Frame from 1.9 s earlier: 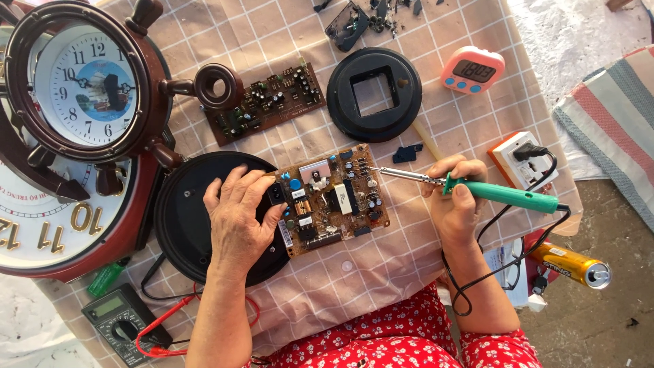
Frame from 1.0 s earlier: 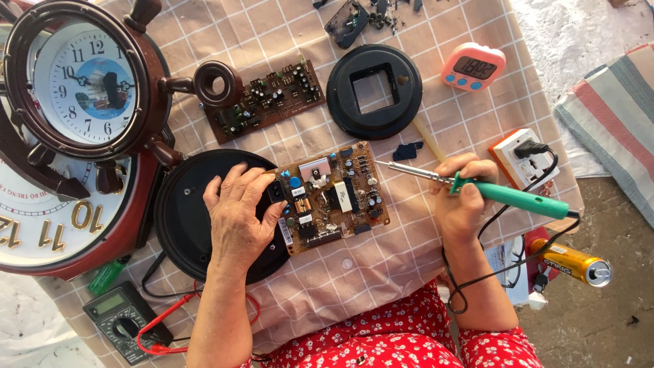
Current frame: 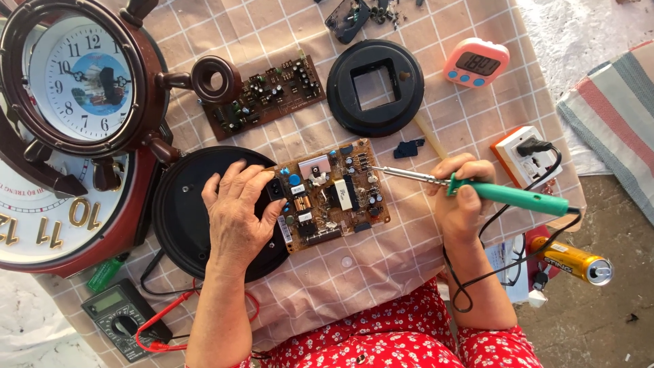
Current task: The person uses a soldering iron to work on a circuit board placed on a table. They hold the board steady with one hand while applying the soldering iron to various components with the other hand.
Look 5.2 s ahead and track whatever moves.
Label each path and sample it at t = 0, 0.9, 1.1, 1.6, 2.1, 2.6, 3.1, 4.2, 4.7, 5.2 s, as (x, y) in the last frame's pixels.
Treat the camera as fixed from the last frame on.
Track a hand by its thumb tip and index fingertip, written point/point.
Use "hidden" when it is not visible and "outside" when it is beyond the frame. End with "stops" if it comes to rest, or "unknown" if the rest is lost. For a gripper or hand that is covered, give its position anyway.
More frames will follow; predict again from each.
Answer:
green-handled soldering iron: (480, 190) (485, 191) (494, 192) (488, 192) (488, 193) (483, 199) (494, 198) (482, 195) (481, 196) (500, 193)
right hand: (468, 187)/(461, 182) (476, 188)/(468, 182) (483, 188)/(474, 183) (481, 189)/(473, 184) (479, 190)/(472, 186) (468, 197)/(464, 191) (483, 195)/(475, 191) (470, 195)/(461, 189) (466, 197)/(459, 191) (489, 193)/(478, 188)

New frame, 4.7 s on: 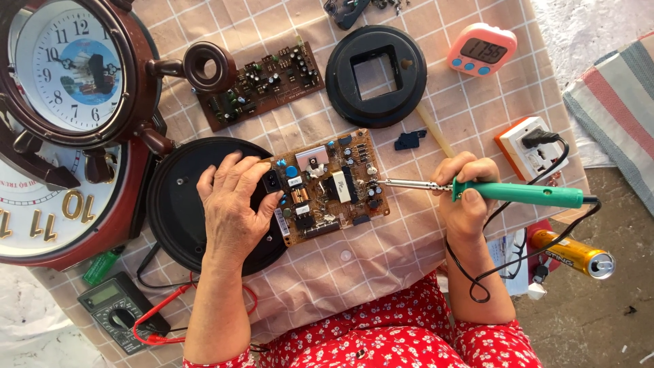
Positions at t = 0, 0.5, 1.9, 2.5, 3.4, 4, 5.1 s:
green-handled soldering iron: (485, 190) (505, 187) (492, 182) (498, 189) (450, 271) (430, 280) (437, 274)
right hand: (470, 190)/(463, 184) (494, 186)/(482, 181) (480, 186)/(476, 172) (484, 193)/(470, 181) (423, 271)/(425, 251) (410, 279)/(409, 261) (411, 271)/(411, 258)

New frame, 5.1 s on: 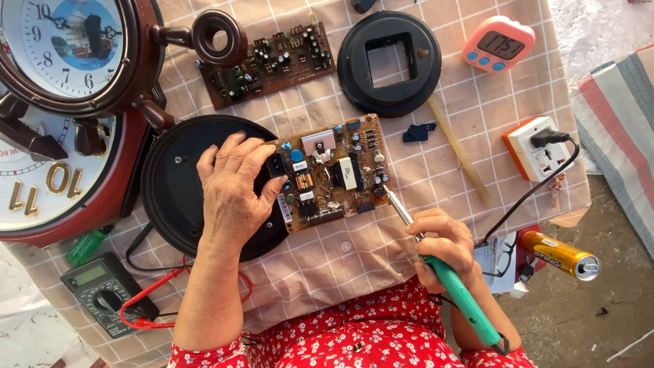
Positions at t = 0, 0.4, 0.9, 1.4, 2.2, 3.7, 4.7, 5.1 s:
green-handled soldering iron: (441, 269) (451, 265) (493, 253) (484, 242) (465, 244) (473, 236) (492, 206) (490, 212)
right hand: (416, 265)/(416, 252) (425, 261)/(424, 247) (479, 257)/(468, 244) (471, 241)/(459, 230) (428, 234)/(427, 227) (425, 244)/(455, 220) (472, 201)/(473, 195) (469, 209)/(471, 203)

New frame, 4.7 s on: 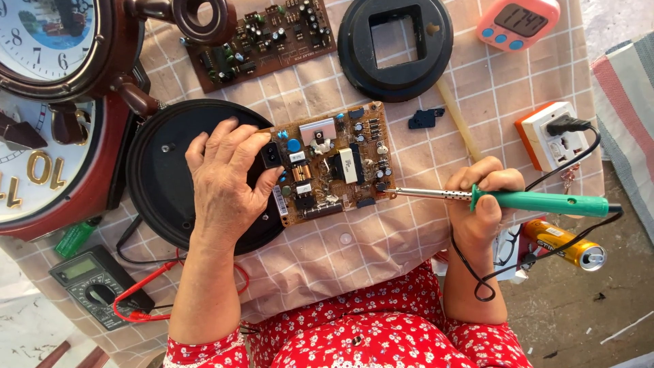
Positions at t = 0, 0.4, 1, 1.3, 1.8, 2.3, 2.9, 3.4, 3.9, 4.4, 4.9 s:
green-handled soldering iron: (507, 200) (504, 207) (506, 200) (504, 201) (508, 215) (475, 221) (473, 221) (471, 222) (471, 225) (460, 230) (459, 229)
right hand: (485, 195)/(486, 188) (482, 204)/(483, 196) (484, 197)/(485, 190) (481, 199)/(481, 192) (486, 216)/(485, 205) (450, 220)/(450, 210) (449, 222)/(447, 211) (444, 224)/(446, 217) (442, 230)/(444, 222) (430, 232)/(433, 225) (430, 231)/(433, 224)

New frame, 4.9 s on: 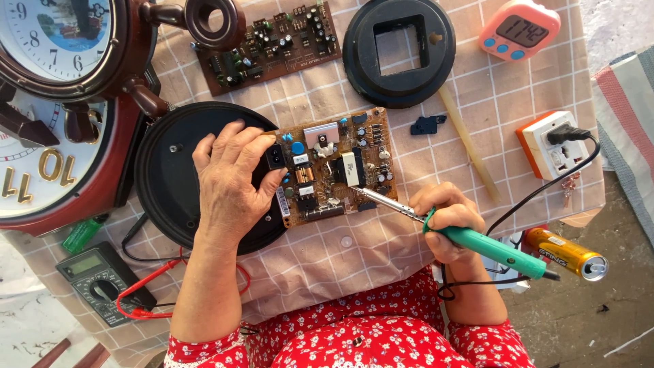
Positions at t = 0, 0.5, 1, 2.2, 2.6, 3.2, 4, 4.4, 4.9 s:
green-handled soldering iron: (457, 234) (455, 233) (455, 232) (426, 230) (427, 228) (431, 229) (406, 230) (396, 233) (423, 225)
left hand: (289, 168)/(271, 139) (288, 167)/(271, 138) (289, 167)/(272, 137) (280, 173)/(261, 145) stops
right hand: (428, 236)/(431, 229) (427, 237)/(429, 228) (423, 237)/(428, 231) (408, 238)/(414, 228) (410, 235)/(416, 226) (419, 241)/(420, 227) (391, 237)/(393, 226) (381, 242)/(390, 227) (410, 235)/(420, 220)

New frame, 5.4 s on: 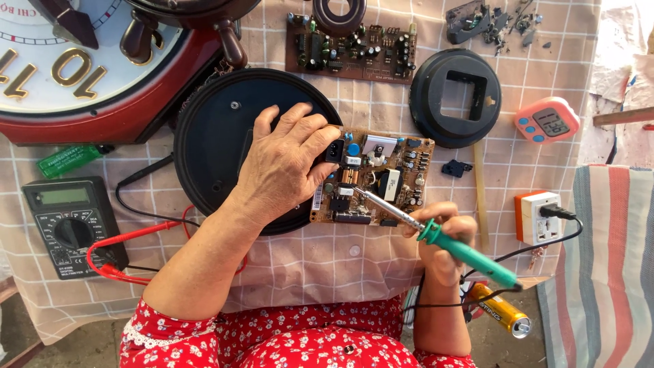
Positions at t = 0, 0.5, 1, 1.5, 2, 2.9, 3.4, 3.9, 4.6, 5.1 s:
green-handled soldering iron: (445, 241) (448, 236) (446, 241) (496, 213) (474, 188) (472, 191) (497, 192) (506, 192) (505, 187) (503, 180)
right hand: (440, 253)/(446, 233) (438, 243)/(445, 233) (436, 247)/(444, 231) (490, 217)/(496, 206) (469, 189)/(467, 180) (462, 194)/(464, 184) (494, 191)/(493, 184) (504, 187)/(502, 182) (502, 181)/(501, 178) (498, 177)/(498, 171)

